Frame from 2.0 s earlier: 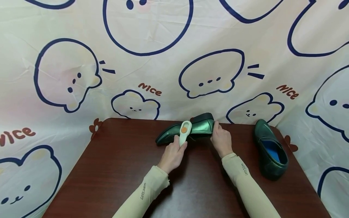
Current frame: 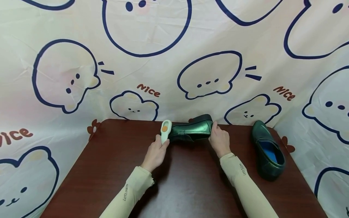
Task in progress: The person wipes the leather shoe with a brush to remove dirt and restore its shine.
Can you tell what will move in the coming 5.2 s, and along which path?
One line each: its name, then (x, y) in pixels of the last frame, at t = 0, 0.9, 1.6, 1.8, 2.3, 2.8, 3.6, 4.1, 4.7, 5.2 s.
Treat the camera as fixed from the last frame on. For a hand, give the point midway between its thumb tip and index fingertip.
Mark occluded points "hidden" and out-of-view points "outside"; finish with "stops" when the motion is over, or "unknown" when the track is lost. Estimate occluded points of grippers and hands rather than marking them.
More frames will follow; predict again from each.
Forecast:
pale green shoe brush: (165, 130) (163, 135) (161, 133) (164, 132) (167, 128) (171, 128) (152, 135) (169, 127) (158, 132) (157, 131)
left hand: (162, 141) (161, 146) (159, 145) (162, 143) (165, 139) (168, 138) (151, 144) (166, 137) (157, 142) (156, 142)

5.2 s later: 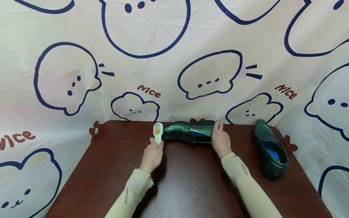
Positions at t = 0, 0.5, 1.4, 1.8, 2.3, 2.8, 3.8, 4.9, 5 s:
pale green shoe brush: (158, 132) (172, 128) (160, 135) (155, 138) (150, 138) (152, 136) (151, 134) (156, 135) (156, 135)
green leather loafer: (188, 132) (188, 132) (188, 132) (188, 132) (188, 133) (188, 132) (192, 131) (196, 138) (196, 141)
left hand: (157, 142) (170, 138) (157, 143) (152, 145) (147, 148) (148, 147) (148, 146) (152, 147) (151, 147)
right hand: (211, 133) (210, 133) (211, 133) (210, 133) (211, 134) (211, 133) (215, 133) (207, 139) (205, 142)

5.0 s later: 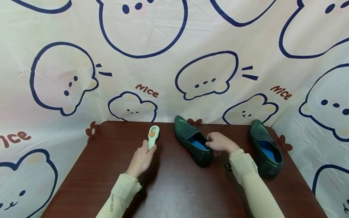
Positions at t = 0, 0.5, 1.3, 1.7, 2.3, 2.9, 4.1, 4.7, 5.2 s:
pale green shoe brush: (153, 136) (152, 136) (144, 139) (128, 138) (109, 137) (104, 144) (107, 140) (141, 128) (170, 139)
green leather loafer: (193, 141) (192, 141) (189, 144) (174, 144) (153, 141) (144, 145) stops
left hand: (149, 147) (148, 147) (140, 150) (125, 149) (108, 147) (102, 153) (105, 151) (137, 139) (163, 151)
right hand: (202, 142) (198, 138) (194, 142) (180, 141) (156, 140) (147, 144) (171, 128) (227, 117) (267, 133)

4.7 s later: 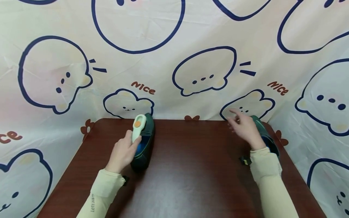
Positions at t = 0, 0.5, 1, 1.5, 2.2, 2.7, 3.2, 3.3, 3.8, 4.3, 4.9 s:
pale green shoe brush: (138, 126) (167, 137) (173, 144) (170, 141) (167, 139) (171, 142) (176, 145) (177, 144) (180, 145) (181, 146) (183, 148)
green leather loafer: (268, 139) (268, 139) (262, 144) (262, 144) (258, 144) (248, 146) (248, 146) (247, 145) (245, 141) (241, 140) (236, 140)
left hand: (134, 137) (161, 149) (166, 155) (164, 152) (161, 151) unknown
right hand: (225, 114) (264, 130) (270, 143) (272, 145) (268, 144) (253, 140) (262, 147) (262, 144) (265, 138) (265, 136) (258, 131)

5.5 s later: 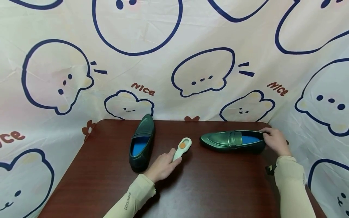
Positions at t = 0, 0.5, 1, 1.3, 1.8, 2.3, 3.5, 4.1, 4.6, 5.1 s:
pale green shoe brush: (183, 148) (180, 146) (171, 145) (168, 146) (165, 145) (166, 143) (175, 143) (187, 145) (193, 146) (203, 146)
green leather loafer: (234, 141) (220, 139) (199, 139) (191, 140) (191, 140) (191, 138) (192, 139) (193, 139) (192, 140) (187, 138)
left hand: (175, 158) (173, 156) (165, 157) (162, 157) (159, 157) (161, 154) (169, 155) (179, 156) (185, 157) (194, 157)
right hand: (258, 131) (243, 129) (221, 130) (211, 130) (209, 141) (210, 132) (212, 132) (213, 135) (213, 137) (205, 133)

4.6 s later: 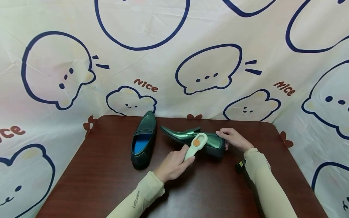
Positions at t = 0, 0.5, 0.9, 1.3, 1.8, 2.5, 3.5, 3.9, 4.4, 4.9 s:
pale green shoe brush: (196, 145) (207, 146) (209, 146) (206, 145) (181, 139) (205, 148) (206, 148) (207, 145) (183, 141) (206, 147)
left hand: (188, 157) (198, 157) (199, 157) (196, 156) (175, 150) (193, 158) (192, 157) (194, 155) (173, 151) (193, 156)
right hand: (217, 136) (208, 132) stops

